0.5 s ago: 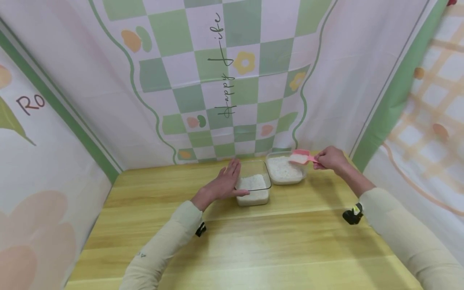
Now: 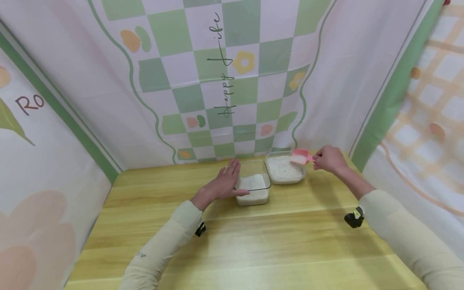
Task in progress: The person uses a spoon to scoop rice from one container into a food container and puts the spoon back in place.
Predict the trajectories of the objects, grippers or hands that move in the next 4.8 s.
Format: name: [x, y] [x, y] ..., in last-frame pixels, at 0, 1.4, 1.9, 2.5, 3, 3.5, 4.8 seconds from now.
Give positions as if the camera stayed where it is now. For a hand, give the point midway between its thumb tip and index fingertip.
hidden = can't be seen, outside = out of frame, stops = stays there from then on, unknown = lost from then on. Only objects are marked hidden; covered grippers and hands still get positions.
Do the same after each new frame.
pink plastic scoop: [302, 157] [273, 162] [256, 173] [254, 182] [251, 181] [251, 181] [265, 167]
right hand: [323, 160] [298, 164] [277, 171] [267, 178] [266, 181] [272, 179] [293, 169]

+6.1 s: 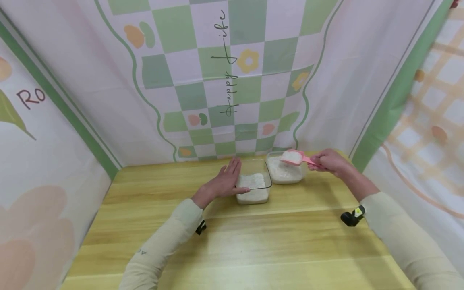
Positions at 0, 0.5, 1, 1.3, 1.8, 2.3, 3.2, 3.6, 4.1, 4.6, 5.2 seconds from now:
pink plastic scoop: [295, 158] [301, 160] [304, 162] [305, 162] [304, 163] [308, 164] [301, 163] [296, 162] [291, 159] [274, 162] [254, 178]
right hand: [320, 160] [325, 161] [329, 163] [329, 164] [329, 165] [333, 164] [325, 162] [320, 162] [318, 161] [300, 160] [269, 173]

